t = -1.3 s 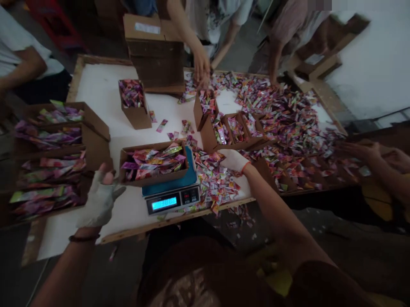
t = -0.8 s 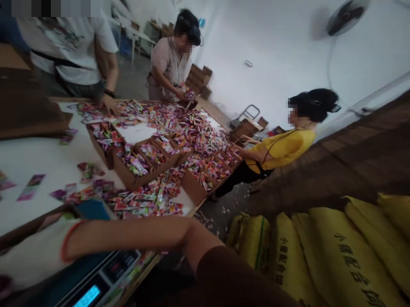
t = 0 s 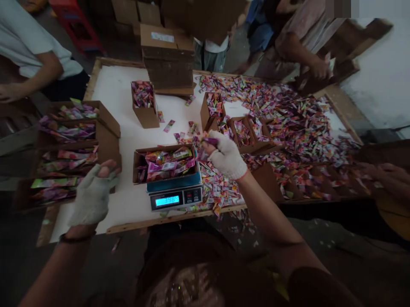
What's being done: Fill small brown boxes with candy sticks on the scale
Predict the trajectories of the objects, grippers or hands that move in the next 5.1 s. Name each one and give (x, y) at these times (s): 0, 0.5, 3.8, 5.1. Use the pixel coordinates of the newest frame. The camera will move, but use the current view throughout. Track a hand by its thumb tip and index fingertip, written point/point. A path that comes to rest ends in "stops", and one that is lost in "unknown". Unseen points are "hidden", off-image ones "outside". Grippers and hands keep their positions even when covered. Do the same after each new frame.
small brown candy box: (223, 133) (223, 133) (174, 158) (172, 162)
small bunch of candy sticks: (208, 142) (182, 145) hidden hidden
left hand: (117, 165)/(111, 163) (129, 151)/(126, 151) (153, 160)/(150, 154) (120, 187)/(122, 185)
right hand: (200, 143)/(197, 141) (176, 153)/(178, 145) (178, 165)/(169, 160) (234, 157)/(225, 157)

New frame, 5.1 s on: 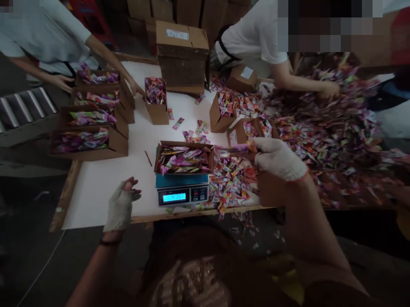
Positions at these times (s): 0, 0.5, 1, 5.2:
few wrapped candy sticks: (242, 148) (195, 148) (216, 156) hidden
left hand: (133, 180)/(133, 179) (147, 134)/(147, 140) (152, 142)/(152, 149) (151, 194)/(148, 195)
right hand: (246, 158)/(237, 158) (198, 152)/(190, 153) (223, 158)/(218, 159) (237, 160)/(230, 160)

